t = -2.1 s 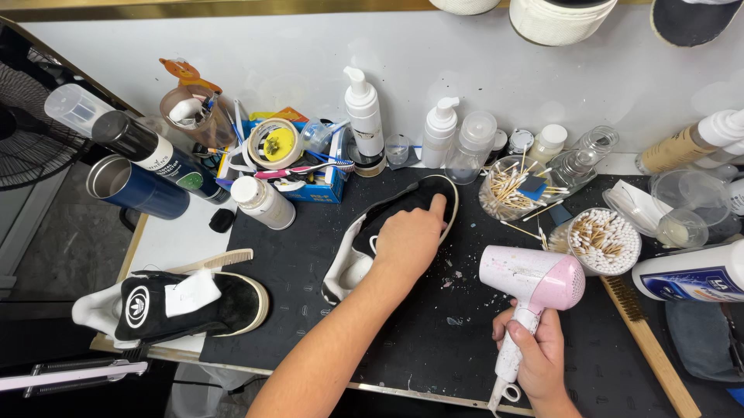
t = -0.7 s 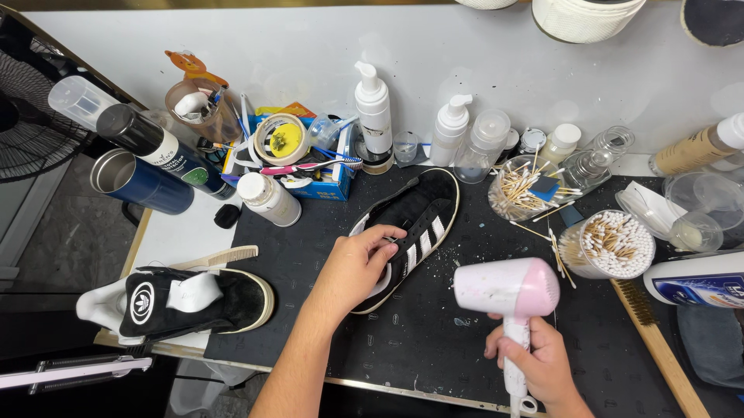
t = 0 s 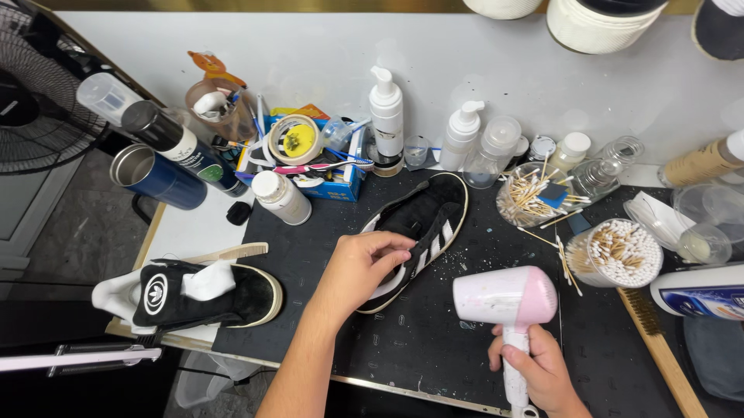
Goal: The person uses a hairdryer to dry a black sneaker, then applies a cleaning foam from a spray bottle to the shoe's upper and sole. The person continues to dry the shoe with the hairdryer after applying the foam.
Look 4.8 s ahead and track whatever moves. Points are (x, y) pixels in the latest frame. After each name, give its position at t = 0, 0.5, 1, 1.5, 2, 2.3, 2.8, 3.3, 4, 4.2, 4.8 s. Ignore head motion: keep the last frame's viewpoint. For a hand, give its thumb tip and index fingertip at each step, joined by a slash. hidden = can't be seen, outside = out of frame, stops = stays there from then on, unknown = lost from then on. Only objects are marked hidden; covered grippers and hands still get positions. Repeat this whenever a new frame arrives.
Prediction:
black sneaker with white stripes: (416, 236) (410, 241) (416, 241) (412, 245) (408, 247) (415, 245) (416, 244) (419, 255) stops
pink and white hairdryer: (511, 307) (508, 312) (509, 317) (539, 304) (546, 305) (546, 309) (520, 323) (538, 310) stops
left hand: (404, 253)/(410, 240) (349, 275)/(365, 274) (377, 288)/(379, 274) (352, 261)/(343, 242) (353, 269)/(343, 252) (332, 296)/(362, 274) (393, 305)/(370, 287) (369, 275)/(359, 279) (407, 278)/(410, 261) (407, 270)/(410, 260) (393, 285)/(391, 267)
right hand: (508, 348)/(497, 333) (508, 352)/(496, 337) (506, 356)/(495, 339) (521, 333)/(518, 316) (529, 334)/(524, 316) (538, 345)/(523, 325) (514, 360)/(501, 337) (522, 342)/(519, 323) stops

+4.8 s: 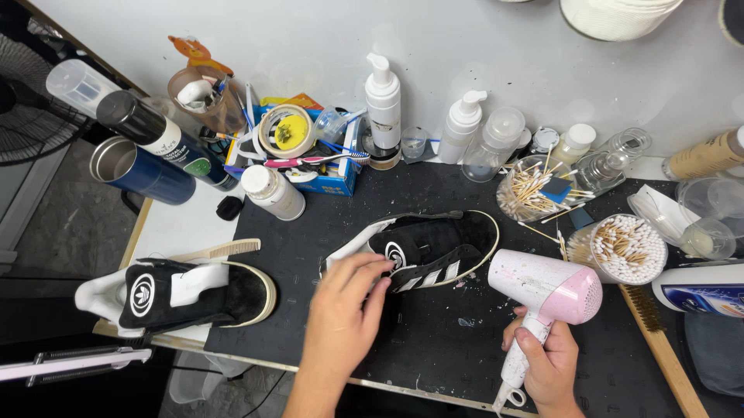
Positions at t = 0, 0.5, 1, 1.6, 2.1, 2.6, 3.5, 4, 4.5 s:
black sneaker with white stripes: (415, 252) (410, 253) (400, 258) (412, 245) (414, 248) (414, 248) (421, 254) (430, 263) (436, 269)
pink and white hairdryer: (542, 300) (542, 299) (539, 300) (542, 313) (539, 313) (531, 317) (532, 317) (534, 315) (549, 307)
left hand: (389, 284)/(387, 265) (356, 307)/(329, 244) (381, 355)/(373, 322) (441, 348)/(433, 310) (446, 350)/(429, 314) (445, 347)/(432, 316) (436, 337)/(413, 333) (405, 330)/(389, 325) (395, 315)/(386, 297)
right hand: (520, 331)/(520, 310) (521, 332)/(521, 309) (524, 334)/(518, 313) (544, 357)/(526, 338) (539, 357)/(524, 338) (534, 361)/(518, 343) (531, 360)/(518, 342) (537, 357)/(519, 342) (543, 344)/(530, 328)

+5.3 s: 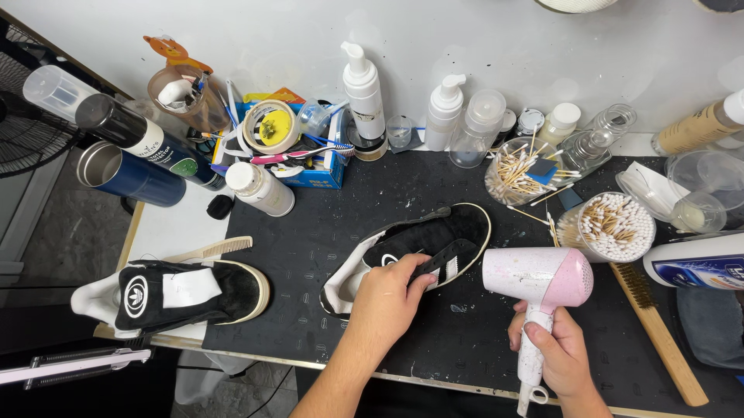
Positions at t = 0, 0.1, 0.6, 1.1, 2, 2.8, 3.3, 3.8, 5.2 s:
black sneaker with white stripes: (410, 257) (411, 257) (410, 258) (410, 257) (402, 256) (403, 258) (393, 272) (397, 272) (414, 272)
pink and white hairdryer: (538, 289) (538, 289) (539, 289) (539, 287) (545, 288) (538, 293) (537, 301) (574, 317) outside
left hand: (435, 277)/(429, 261) (434, 279)/(430, 263) (432, 291)/(433, 262) (437, 275)/(426, 265) (453, 272)/(449, 237) (337, 300)/(336, 264) (406, 379)/(394, 343) (434, 358)/(435, 340) (430, 338)/(413, 307)
right hand: (532, 325)/(519, 308) (532, 325)/(519, 309) (532, 324)/(519, 308) (531, 322)/(519, 306) (531, 321)/(523, 303) (526, 327)/(519, 307) (536, 342)/(516, 321) (563, 365)/(567, 332) outside

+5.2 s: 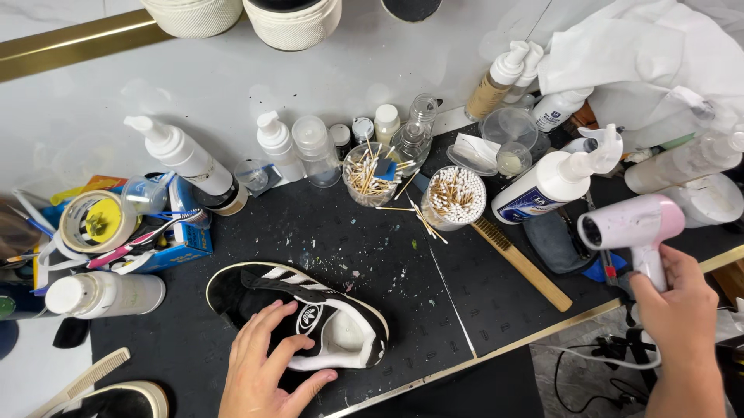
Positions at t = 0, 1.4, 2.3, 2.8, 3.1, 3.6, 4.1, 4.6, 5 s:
black sneaker with white stripes: (299, 313) (266, 293) (260, 291) (260, 291) (260, 292) (261, 291) stops
pink and white hairdryer: (637, 232) hidden (564, 214) stops
white spray bottle with blue label: (549, 186) (562, 216) (421, 379) (412, 379) (410, 373) (417, 368) (417, 373) (416, 366) (412, 361)
left hand: (333, 373)/(308, 349) (344, 314)/(336, 296) (265, 326)/(262, 312) stops
right hand: (637, 273)/(665, 253) (578, 201)/(573, 185) (402, 370)/(381, 341) (388, 371)/(367, 337) (386, 362)/(372, 346) (390, 354)/(381, 346) (392, 356)/(375, 333) (394, 346)/(376, 327) (391, 340)/(373, 318)

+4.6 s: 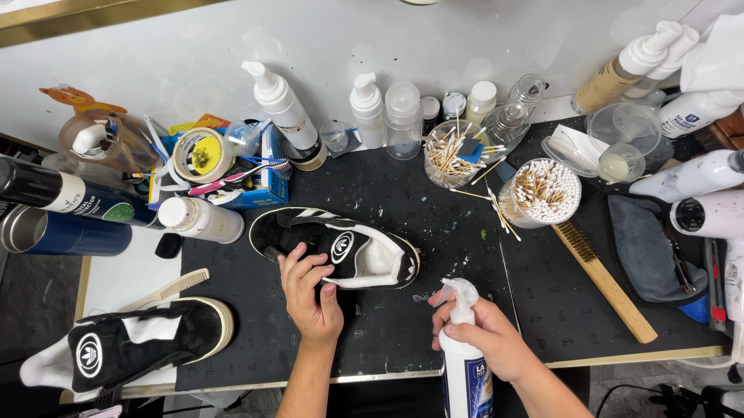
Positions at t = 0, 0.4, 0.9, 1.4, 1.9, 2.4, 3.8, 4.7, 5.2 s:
black sneaker with white stripes: (335, 246) (335, 245) (333, 249) (331, 256) (332, 261) (333, 259) (331, 253) (337, 251) (318, 278)
white spray bottle with blue label: (465, 353) (462, 347) (466, 354) (481, 358) (477, 361) (478, 359) (462, 349) (471, 343) (487, 334)
left hand: (332, 279)/(332, 269) (333, 280)/(333, 269) (330, 291)/(330, 289) (324, 310)/(325, 302) (326, 314)/(327, 306) (327, 311)/(329, 304) (332, 292)/(327, 281) (338, 284)/(333, 280) (322, 243)/(317, 240)
right hand: (449, 327)/(433, 305) (448, 321)/(431, 297) (447, 331)/(429, 302) (455, 335)/(437, 311) (451, 343)/(431, 314) (446, 346)/(429, 319) (446, 328)/(431, 307) (454, 319)/(438, 303) (463, 317)/(453, 290)

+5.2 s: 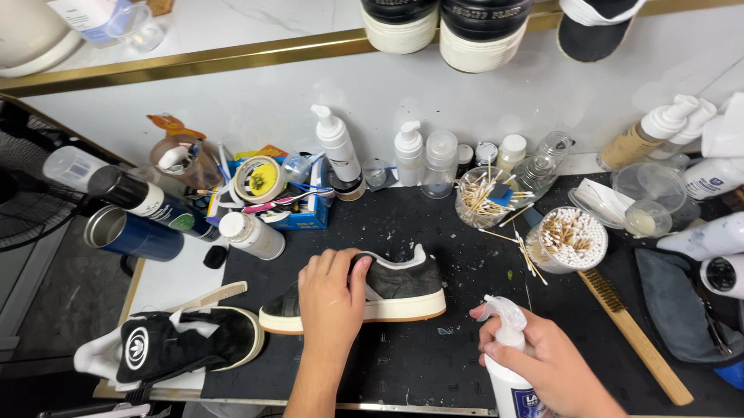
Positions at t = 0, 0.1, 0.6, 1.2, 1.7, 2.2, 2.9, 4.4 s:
black sneaker with white stripes: (358, 291) (357, 289) (360, 283) (389, 283) (402, 275) (412, 261) (414, 249) (410, 242)
white spray bottle with blue label: (511, 368) (512, 363) (502, 356) (568, 344) (566, 349) (566, 337) (523, 357) (470, 399)
left hand: (366, 259)/(361, 257) (368, 257)/(359, 244) (394, 328)/(370, 233) (380, 295)/(311, 266) (382, 285)/(357, 247) (403, 294)/(375, 246) (423, 337)/(399, 265) (423, 328)/(397, 259)
right hand: (489, 348)/(480, 322) (489, 344)/(480, 317) (479, 337)/(470, 313) (547, 343)/(543, 323) (559, 345)/(580, 293) (565, 340)/(603, 288) (508, 354)/(505, 296) (447, 392)/(445, 349)

